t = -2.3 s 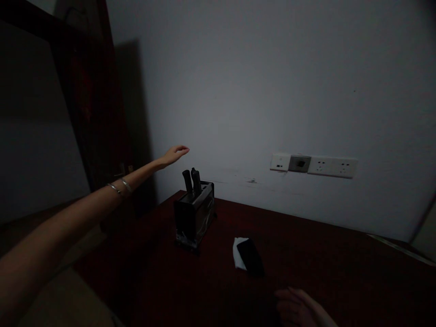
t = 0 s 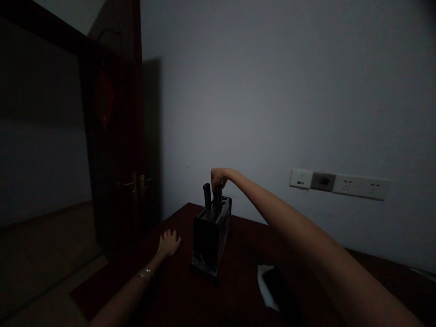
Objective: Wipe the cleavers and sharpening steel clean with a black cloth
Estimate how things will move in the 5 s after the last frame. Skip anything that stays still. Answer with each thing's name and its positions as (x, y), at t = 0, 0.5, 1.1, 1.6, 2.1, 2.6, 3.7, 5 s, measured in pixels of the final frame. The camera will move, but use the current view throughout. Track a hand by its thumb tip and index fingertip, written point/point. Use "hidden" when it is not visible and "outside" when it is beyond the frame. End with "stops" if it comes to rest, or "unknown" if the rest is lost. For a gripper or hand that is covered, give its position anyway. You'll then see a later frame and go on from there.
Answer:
sharpening steel with black handle: (216, 192) (217, 188) (219, 160) (257, 146) (353, 186) outside (353, 281) (304, 268)
right hand: (212, 195)/(215, 189) (215, 177)/(215, 173) (217, 133)/(219, 124) (262, 109)/(264, 109) (353, 134)/(351, 132) outside outside/(381, 308) (292, 310)/(283, 288)

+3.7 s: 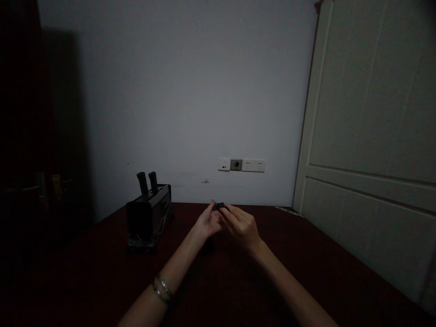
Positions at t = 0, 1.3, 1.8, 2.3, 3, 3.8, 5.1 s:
sharpening steel with black handle: (218, 207) (208, 215) (207, 216) (214, 219) stops
black cloth with white backing: (197, 239) (197, 239) (217, 233) (219, 223) (210, 224) (209, 226) hidden
left hand: (216, 203)/(223, 208) (208, 223)/(210, 234) (206, 225)/(210, 234) (213, 230)/(216, 240) stops
right hand: (224, 218)/(219, 211) (206, 247)/(203, 237) (217, 228)/(219, 225) (223, 214)/(219, 215) (214, 225)/(213, 223) (209, 230)/(210, 225) unknown

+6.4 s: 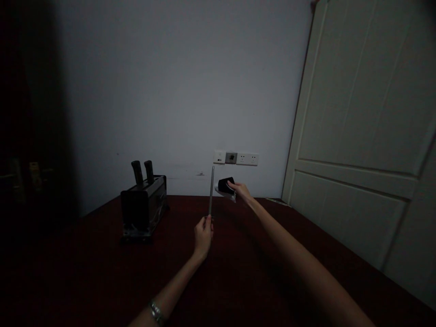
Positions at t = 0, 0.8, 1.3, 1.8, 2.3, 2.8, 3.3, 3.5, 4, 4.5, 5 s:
sharpening steel with black handle: (211, 203) (217, 205) (211, 206) (212, 202) (216, 205) (218, 205) (221, 206) (216, 203) stops
black cloth with white backing: (225, 187) (212, 215) (209, 215) (209, 208) (216, 184) (221, 171) (233, 165) (235, 179) (221, 227) stops
left hand: (211, 216)/(213, 224) (216, 220)/(217, 230) (213, 219)/(215, 230) (213, 218)/(213, 228) (216, 220)/(218, 228) (217, 220)/(218, 229) (219, 220)/(220, 230) (217, 217)/(217, 226) (215, 216)/(217, 223) stops
right hand: (227, 182)/(227, 185) (216, 218)/(214, 217) (210, 215)/(210, 213) (209, 209)/(211, 205) (215, 184)/(217, 181) (219, 168)/(221, 168) (232, 163)/(235, 162) (235, 178)/(237, 175) (223, 233)/(220, 229) (217, 235)/(220, 230) (216, 234)/(220, 229)

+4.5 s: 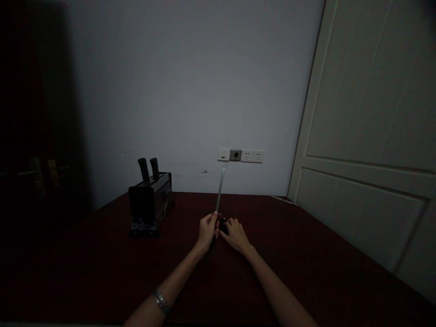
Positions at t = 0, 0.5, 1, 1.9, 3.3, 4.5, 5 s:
black cloth with white backing: (224, 225) (223, 226) (224, 226) (224, 226) (220, 211) (218, 212) (214, 206)
right hand: (220, 231)/(223, 226) (220, 230)/(223, 225) (220, 230)/(223, 225) (220, 230)/(223, 226) (225, 210)/(222, 209) (219, 215)/(219, 211) (215, 207)/(216, 203)

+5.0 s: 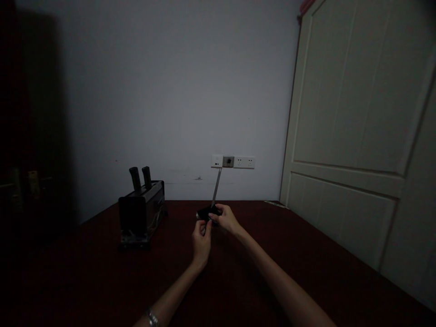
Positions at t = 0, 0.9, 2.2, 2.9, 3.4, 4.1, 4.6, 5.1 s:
black cloth with white backing: (208, 213) (212, 191) (222, 180) (208, 218) (202, 212) (214, 185) (216, 177) (222, 164)
right hand: (209, 215)/(209, 211) (211, 190)/(211, 189) (222, 174)/(222, 175) (210, 219)/(209, 215) (203, 211)/(203, 208) (213, 182)/(213, 180) (217, 169)/(217, 171) (225, 159)/(226, 158)

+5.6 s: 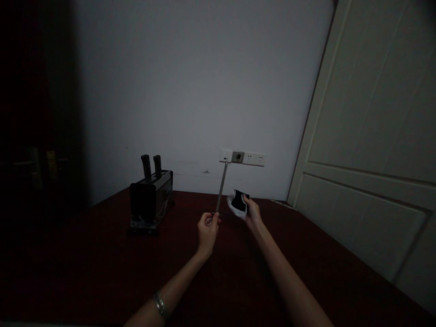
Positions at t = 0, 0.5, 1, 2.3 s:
sharpening steel with black handle: (219, 200) (222, 202) (226, 205) (229, 203)
black cloth with white backing: (238, 203) (229, 227) (230, 221) (227, 215)
left hand: (218, 214)/(216, 219) (219, 215)/(221, 222) (223, 221)/(225, 221) (227, 223)/(227, 220)
right hand: (243, 196)/(242, 196) (230, 216)/(227, 217) (232, 212)/(230, 213) (232, 214)/(229, 208)

